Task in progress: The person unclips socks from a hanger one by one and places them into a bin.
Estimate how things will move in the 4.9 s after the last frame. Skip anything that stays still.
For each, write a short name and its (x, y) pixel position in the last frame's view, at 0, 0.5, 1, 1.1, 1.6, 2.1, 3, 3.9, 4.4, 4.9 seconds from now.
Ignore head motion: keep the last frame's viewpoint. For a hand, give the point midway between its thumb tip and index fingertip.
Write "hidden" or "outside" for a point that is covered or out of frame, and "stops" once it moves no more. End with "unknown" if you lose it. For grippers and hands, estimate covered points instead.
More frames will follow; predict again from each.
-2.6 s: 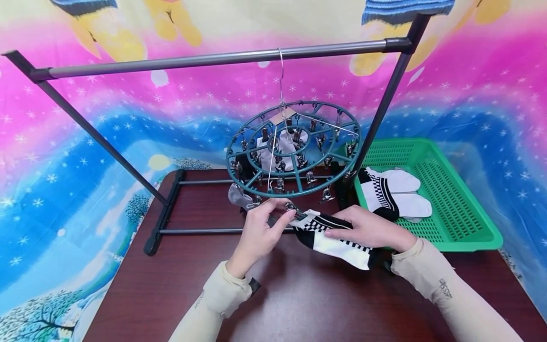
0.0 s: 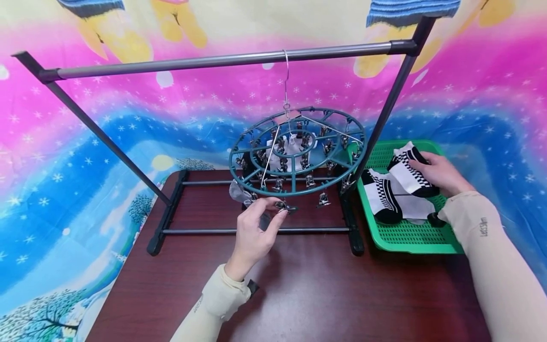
black and white checkered sock: (412, 173) (409, 176) (407, 184) (408, 187) (408, 193) (408, 195) (407, 195) (408, 196) (408, 195) (412, 196)
right hand: (414, 155) (413, 160) (413, 168) (414, 170) (415, 178) (418, 180) (413, 186) stops

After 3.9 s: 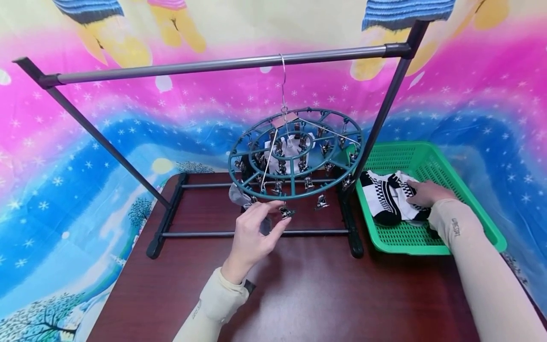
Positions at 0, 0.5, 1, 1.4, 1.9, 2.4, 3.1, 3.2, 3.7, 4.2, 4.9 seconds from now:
gray ankle sock: (239, 196) (239, 196) (239, 196) (239, 196) (239, 196) (301, 233) (333, 234) (338, 239) (344, 238) stops
left hand: (290, 213) (243, 193) (248, 182) (255, 188) (276, 195) (290, 198) (281, 196) (281, 197) (304, 218) (315, 211) (319, 208)

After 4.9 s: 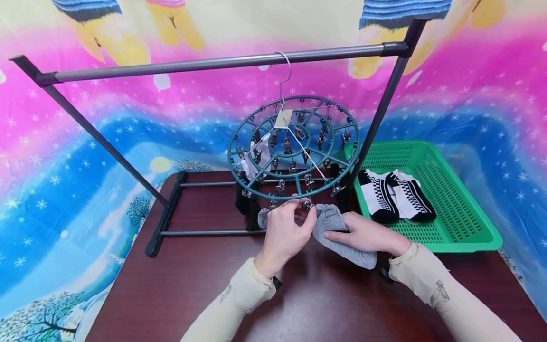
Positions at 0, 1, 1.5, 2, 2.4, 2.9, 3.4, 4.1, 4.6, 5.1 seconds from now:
gray ankle sock: (342, 237) (342, 236) (352, 232) (394, 193) (393, 189) (386, 183) stops
left hand: (318, 206) (315, 205) (310, 202) (306, 202) (306, 203) (303, 204) (301, 203) (299, 203) (301, 205) (302, 210)
right hand: (326, 235) (331, 238) (351, 232) (382, 192) (379, 177) (381, 175) (396, 167) (398, 170) stops

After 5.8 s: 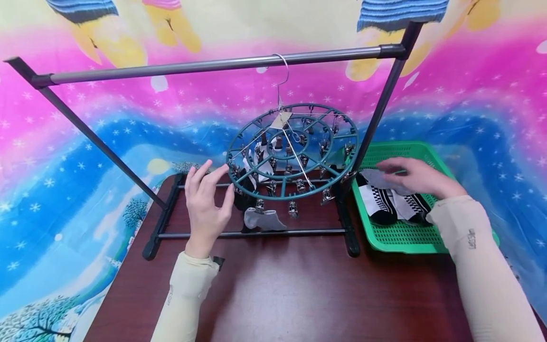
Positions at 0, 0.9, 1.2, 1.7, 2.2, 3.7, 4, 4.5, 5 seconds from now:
gray ankle sock: (263, 219) (263, 219) (263, 219) (301, 232) (341, 238) (347, 241) (347, 241) (348, 241) (362, 233)
left hand: (232, 176) (247, 187) (258, 195) (274, 201) (276, 202) (321, 212) (325, 213) (323, 213) (315, 208)
right hand: (382, 172) (314, 223) (296, 224) (306, 239) (333, 236) (333, 238) (332, 238) (333, 240) (360, 231)

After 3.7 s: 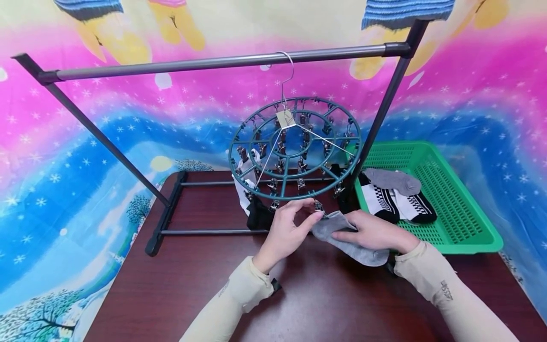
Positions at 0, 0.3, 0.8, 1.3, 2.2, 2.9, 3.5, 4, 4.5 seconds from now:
gray ankle sock: (350, 239) (350, 240) (350, 240) (365, 232) (396, 201) stops
left hand: (324, 210) (328, 211) (326, 212) (317, 207) (312, 206) (309, 204) (308, 203) (309, 205) (310, 208)
right hand: (335, 237) (335, 237) (335, 239) (362, 230) (383, 195) (396, 188) (400, 191) (404, 196) (405, 199)

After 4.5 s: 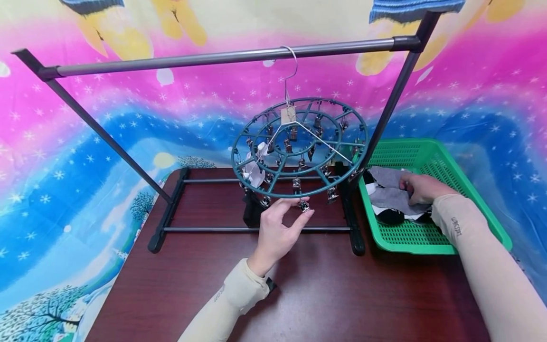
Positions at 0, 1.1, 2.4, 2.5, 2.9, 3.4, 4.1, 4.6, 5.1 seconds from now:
black sock: (254, 213) (254, 213) (312, 232) (315, 231) (329, 230) (345, 233) (346, 237) (342, 234) (352, 238)
left hand: (313, 207) (248, 178) (280, 196) (284, 197) (286, 196) (289, 206) (325, 207) stops
right hand: (411, 198) (409, 197) (315, 230) (313, 235) (325, 228) (341, 228) (341, 239) (341, 235) (348, 240)

